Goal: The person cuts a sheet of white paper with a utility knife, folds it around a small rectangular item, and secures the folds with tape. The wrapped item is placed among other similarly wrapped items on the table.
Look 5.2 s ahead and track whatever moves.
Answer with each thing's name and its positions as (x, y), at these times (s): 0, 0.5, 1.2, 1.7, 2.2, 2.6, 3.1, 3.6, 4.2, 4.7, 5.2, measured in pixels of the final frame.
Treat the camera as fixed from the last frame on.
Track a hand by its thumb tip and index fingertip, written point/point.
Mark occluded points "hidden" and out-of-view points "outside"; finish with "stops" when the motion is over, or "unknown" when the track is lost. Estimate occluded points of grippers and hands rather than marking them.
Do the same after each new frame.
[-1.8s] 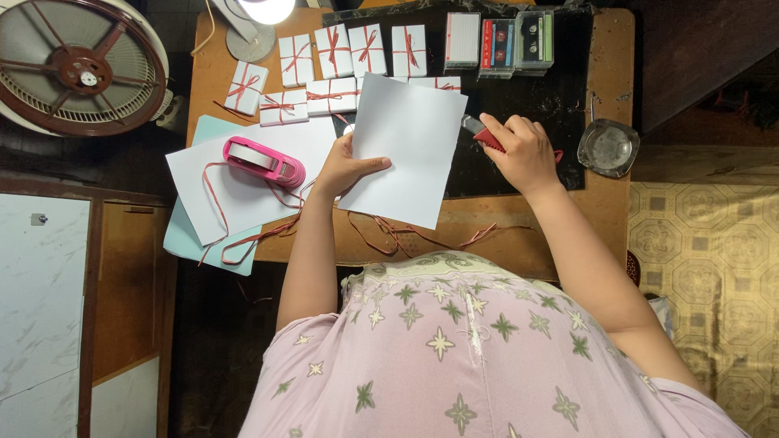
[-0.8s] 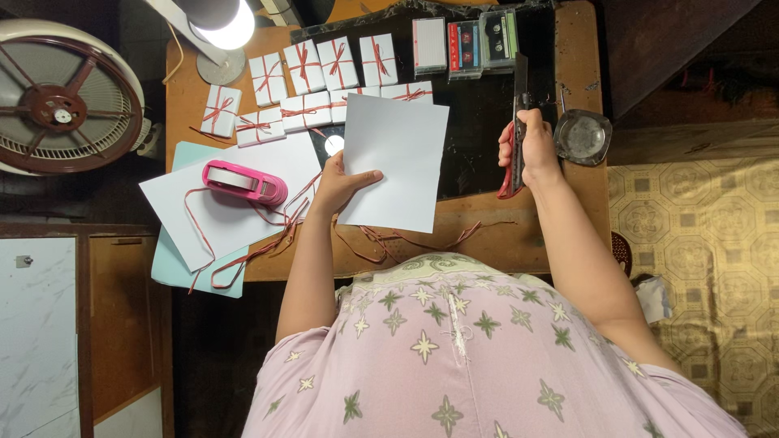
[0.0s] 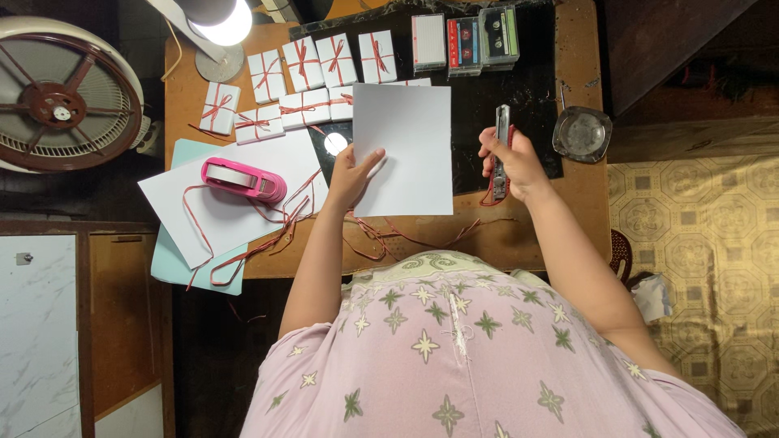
red utility knife: (500, 156) (510, 159) (563, 156) (523, 149) (515, 156) stops
white paper sheet: (403, 150) (435, 150) (400, 148) (397, 161) (381, 186) (386, 193) (441, 175) (437, 160) (401, 156) (401, 155) (408, 153)
white paper sheet: hidden (479, 146) (521, 160) (530, 158) (516, 162) stops
cassette case with white label: (428, 40) (428, 40) (428, 40) (428, 40) (428, 40) (428, 40) (428, 40) (428, 40) (449, 26) (434, 33) (406, 144)
left hand: (383, 156)/(380, 146) (402, 142)/(398, 167) (366, 142)/(362, 170) (361, 157)/(361, 182) (348, 186)/(349, 214) (355, 201)/(366, 199) (419, 205)/(423, 177) (449, 227)/(457, 208) (435, 211)/(430, 175) (427, 202)/(415, 168) (422, 207)/(409, 170)
right hand: (483, 135)/(485, 136) (483, 157)/(490, 147) (541, 157)/(572, 139) (513, 151)/(535, 132) (496, 158)/(528, 120) (424, 184)/(421, 167) (427, 147)/(424, 138) (427, 137)/(419, 121) (448, 77)/(434, 41) (446, 64)/(433, 33) (413, 166)/(405, 151)

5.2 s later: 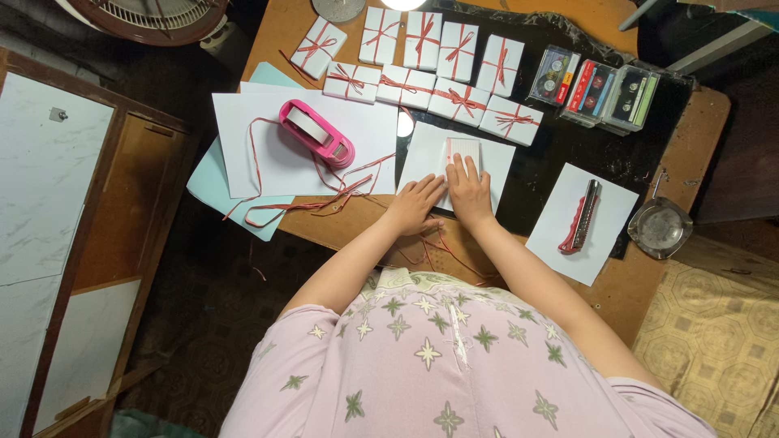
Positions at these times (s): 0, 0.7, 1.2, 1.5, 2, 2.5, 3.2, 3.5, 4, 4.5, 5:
white paper sheet: (454, 168) (480, 196) (493, 199) stops
cassette case with white label: (463, 163) (489, 194) (500, 194) stops
left hand: (443, 224)/(445, 182) (436, 182)/(430, 143) (388, 169)/(387, 147) (347, 159)/(354, 156) (355, 165)/(356, 159) (353, 164)/(357, 163) (359, 162)/(371, 163) (361, 167)/(370, 163) (408, 167)/(406, 165) (453, 178)/(450, 175) (461, 185)/(456, 184)
right hand: (452, 181)/(451, 163) (471, 220)/(483, 191) (422, 206)/(434, 176) (373, 180)/(379, 162) (363, 168)/(365, 165) (366, 175)/(367, 179) (368, 176)/(371, 181) (373, 172)/(376, 170) (421, 179)/(419, 164) (462, 198)/(457, 180) (477, 190)/(477, 178)

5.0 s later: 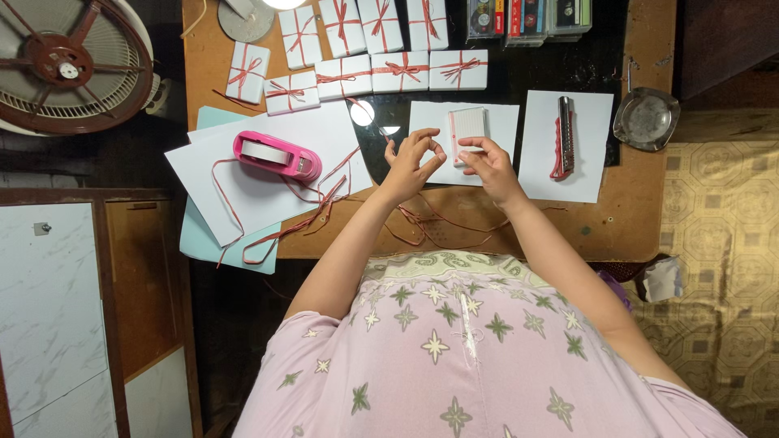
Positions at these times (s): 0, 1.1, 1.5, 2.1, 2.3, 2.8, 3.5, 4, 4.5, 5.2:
cassette case with white label: (467, 136) (460, 141) (455, 145) (453, 146) (459, 147) (466, 144) stops
left hand: (443, 157)/(439, 156) (427, 174)/(401, 136) (429, 168)/(410, 153) (428, 147)/(427, 149) (446, 148)/(442, 148) (446, 163)/(446, 151) (440, 165)/(454, 145) (440, 163)/(459, 144) (439, 166)/(459, 141) (462, 156)/(457, 141)
right hand: (462, 156)/(459, 143) (461, 179)/(463, 100) (457, 183)/(459, 105) (453, 183)/(463, 103) (452, 185)/(467, 103) (461, 165)/(492, 103) (471, 157)/(463, 147) (471, 141)/(474, 134) (479, 142)/(481, 132) (489, 153)/(502, 136)

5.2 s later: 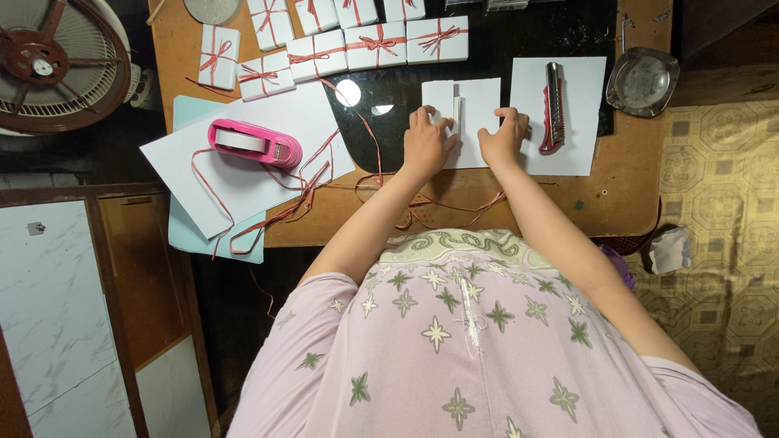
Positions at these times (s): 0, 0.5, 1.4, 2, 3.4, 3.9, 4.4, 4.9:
white paper sheet: (461, 124) (470, 128) (440, 138) (433, 164) stops
cassette case with white label: (456, 123) (460, 123) (455, 144) (451, 160) stops
left hand: (456, 138)/(450, 122) (457, 147)/(431, 101) (416, 112)/(400, 86) (356, 136)/(350, 120) (320, 156)/(319, 153) (324, 155)/(328, 145) (326, 152)/(328, 147) (319, 152)/(317, 128)
right hand: (485, 132)/(499, 113) (473, 147)/(501, 112) (456, 147)/(463, 147) (449, 116)/(451, 99) (329, 160)/(333, 159) (331, 166)/(339, 170) (329, 164)/(334, 163) (346, 146)/(349, 142)

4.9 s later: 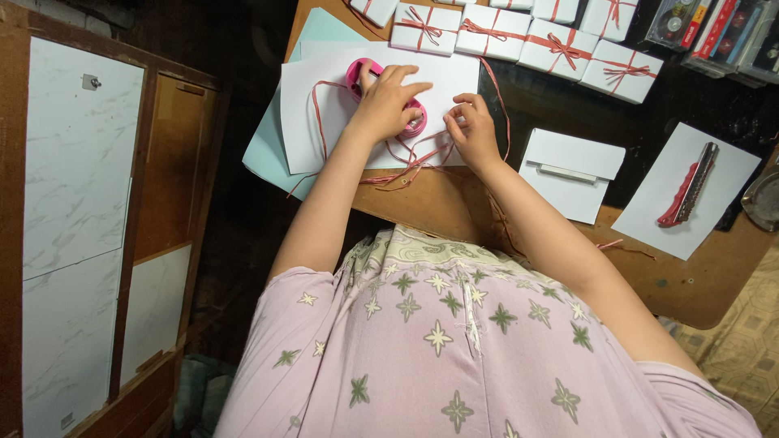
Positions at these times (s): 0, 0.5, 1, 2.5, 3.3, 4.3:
white paper sheet: (568, 175) (568, 175) (568, 175) (529, 139) (527, 142) (522, 143)
left hand: (420, 115)/(430, 89) (505, 135)/(497, 132) (527, 160)/(520, 159) (506, 152)/(502, 149) (513, 125)/(521, 108) (499, 188)/(513, 145)
right hand: (446, 118)/(450, 115) (513, 151)/(508, 133) (543, 159)/(543, 155) (584, 168)/(593, 160) (525, 141)/(549, 117) (522, 145)/(530, 128)

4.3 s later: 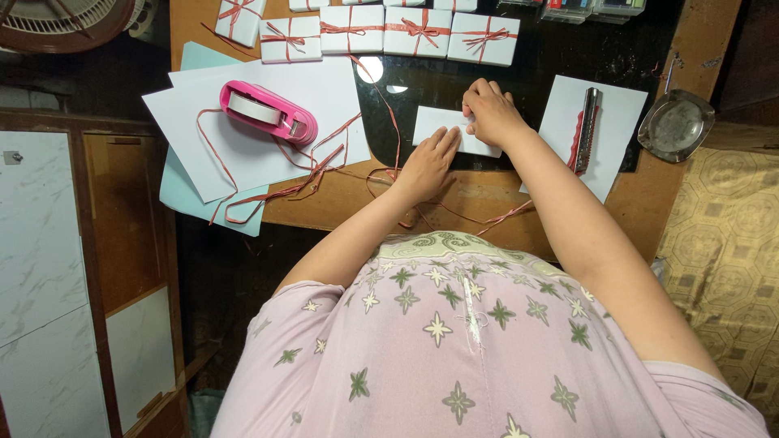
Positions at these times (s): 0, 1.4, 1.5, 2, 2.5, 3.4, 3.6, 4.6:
white paper sheet: (458, 131) (462, 132) (464, 132) (488, 114) (518, 129) (503, 164) stops
left hand: (454, 179)/(457, 135) (450, 166)/(459, 123) (449, 158)/(462, 111) (482, 152)/(454, 111) (473, 109)/(467, 82) (475, 132)/(479, 121) (477, 135)/(479, 128) (474, 148)/(474, 131)
right hand: (468, 133)/(471, 115) (466, 116)/(470, 116) (470, 110)/(472, 108) (496, 132)/(510, 118) (511, 130)/(537, 96) (503, 130)/(506, 126) (504, 135)/(508, 132) (517, 139)/(518, 111)

